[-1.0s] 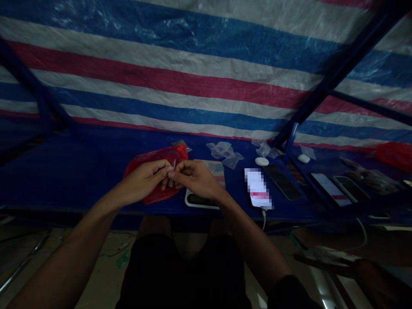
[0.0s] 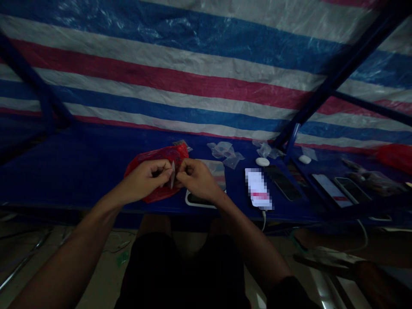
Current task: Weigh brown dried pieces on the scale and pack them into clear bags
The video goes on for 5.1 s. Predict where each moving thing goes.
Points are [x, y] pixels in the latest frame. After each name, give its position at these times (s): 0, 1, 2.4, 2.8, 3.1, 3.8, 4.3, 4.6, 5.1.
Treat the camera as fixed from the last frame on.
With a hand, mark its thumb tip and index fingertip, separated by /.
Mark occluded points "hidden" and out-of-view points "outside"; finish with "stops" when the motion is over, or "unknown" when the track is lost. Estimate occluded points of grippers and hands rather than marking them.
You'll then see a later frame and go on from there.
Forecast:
small clear plastic bag: [173, 175] [177, 170] [164, 161] [163, 161] [159, 159] [169, 153] [217, 150] [215, 151] [206, 147]
small clear plastic bag: [182, 145] [182, 145] [182, 145] [182, 145] [182, 145] [182, 145] [182, 145] [182, 146] [175, 125]
red plastic bag of brown dried pieces: [156, 173] [156, 173] [156, 173] [154, 178] [153, 178] [150, 180] stops
left hand: [174, 172]/[167, 181] [170, 174]/[165, 169] [160, 171]/[163, 163] [156, 167]/[161, 163] [157, 164]/[159, 157] [174, 160]/[180, 146] [180, 141]/[185, 134] [177, 155]/[192, 150] [183, 137]/[185, 120]
right hand: [173, 176]/[179, 177] [181, 170]/[184, 179] [191, 149]/[199, 168] [188, 156]/[199, 169] [185, 157]/[196, 171] [177, 163]/[176, 162] [216, 145]/[215, 145] [218, 147]/[217, 152] [209, 144]/[206, 150]

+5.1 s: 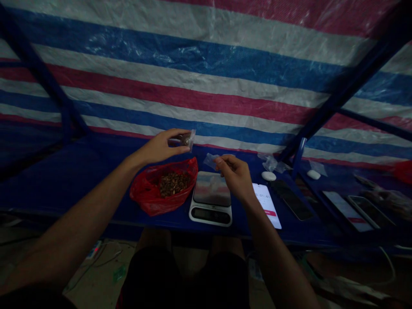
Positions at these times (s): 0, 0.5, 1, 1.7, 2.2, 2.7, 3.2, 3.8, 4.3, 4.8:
small clear plastic bag: [183, 139] [173, 173] [174, 192] [173, 203] [160, 180] [163, 171] [166, 172] [160, 168] [166, 170] [169, 161]
left hand: [189, 150]/[192, 133] [183, 183]/[185, 162] [183, 182]/[179, 190] [176, 192]/[170, 201] [177, 184]/[173, 165] [166, 179]/[167, 172] [160, 180]/[167, 168] [152, 173]/[159, 169] [162, 172]/[166, 172] [169, 161]/[170, 163]
right hand: [215, 159]/[212, 163] [181, 177]/[185, 182] [177, 192]/[180, 198] [178, 194]/[185, 201] [172, 170]/[175, 178] [195, 152]/[200, 162] [191, 168]/[197, 166] [188, 153]/[182, 150] [189, 155]/[181, 150] [180, 157]/[174, 140]

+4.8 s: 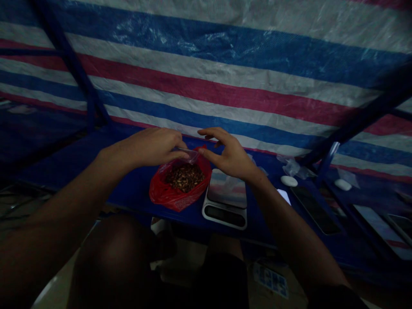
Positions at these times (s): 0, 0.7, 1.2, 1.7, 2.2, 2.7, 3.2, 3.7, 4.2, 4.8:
small clear plastic bag: [185, 155] [198, 149] [223, 156] [217, 159] stops
red plastic bag of brown dried pieces: [180, 181] [180, 181] [184, 177] [187, 180] [183, 173] stops
left hand: [186, 155]/[187, 158] [186, 143]/[183, 146] [175, 157]/[175, 153] [188, 180]/[188, 175] [185, 177]/[188, 167] [185, 172]/[185, 170] [185, 170]/[188, 165] [192, 173]/[195, 168] [191, 173]/[194, 173] [189, 171]/[193, 170]
right hand: [198, 152]/[193, 134] [219, 144]/[212, 142] [229, 152]/[217, 146] [201, 172]/[195, 172] [194, 164]/[188, 163] [191, 169]/[187, 170] [199, 162]/[192, 167] [233, 172]/[226, 172] [234, 180]/[227, 182] [231, 176]/[227, 176]

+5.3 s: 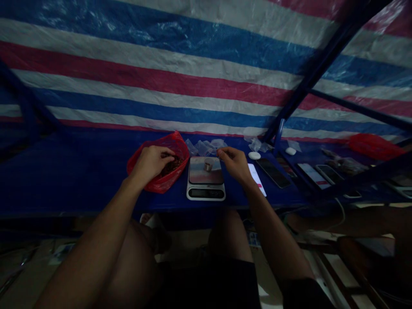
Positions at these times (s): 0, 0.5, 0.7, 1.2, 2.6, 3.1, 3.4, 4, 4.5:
left hand: [174, 158]/[177, 157] [192, 152]/[193, 148] [210, 156]/[213, 153] [210, 161]/[217, 162] [188, 155]/[191, 154] [211, 160]/[215, 158] [211, 162]/[215, 162] [195, 153]/[200, 150] [169, 164]/[172, 163]

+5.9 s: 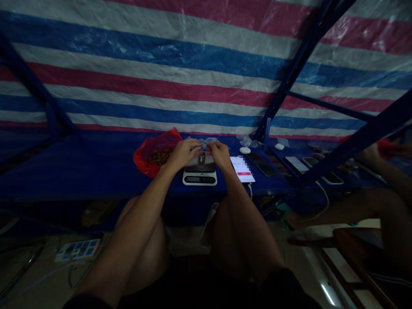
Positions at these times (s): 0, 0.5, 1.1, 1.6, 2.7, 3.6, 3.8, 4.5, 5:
left hand: [199, 147]/[203, 147] [165, 160]/[167, 158] [175, 147]/[177, 146] [203, 151]/[209, 149] [169, 161]/[169, 161] [196, 147]/[198, 144] [203, 150]/[207, 147] [203, 152]/[208, 149] [206, 147]/[209, 144]
right hand: [210, 142]/[206, 148] [210, 142]/[206, 148] [211, 143]/[208, 150] [211, 143]/[207, 149] [210, 143]/[206, 149] [209, 144]/[206, 150] [209, 144]/[206, 150] [214, 151]/[210, 151] [213, 160]/[208, 158]

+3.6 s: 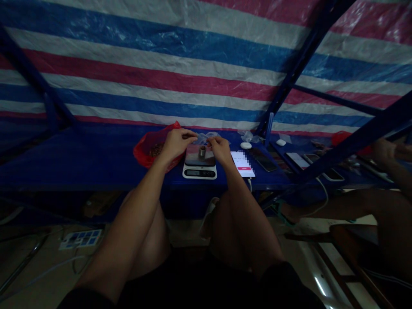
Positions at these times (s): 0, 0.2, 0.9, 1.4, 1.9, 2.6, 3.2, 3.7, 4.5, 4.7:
left hand: [196, 140]/[198, 137] [203, 143]/[208, 141] [203, 146]/[208, 143] [206, 141]/[209, 138] [188, 131]/[193, 129] [167, 154]/[170, 154] [172, 152]/[175, 151] [175, 147]/[177, 147] [201, 142]/[207, 142] [200, 143]/[206, 144]
right hand: [209, 137]/[206, 144] [210, 138]/[207, 144] [215, 145]/[210, 145] [213, 154]/[208, 152] [206, 141]/[206, 139] [204, 136]/[203, 140] [207, 137]/[206, 143] [209, 137]/[208, 143] stops

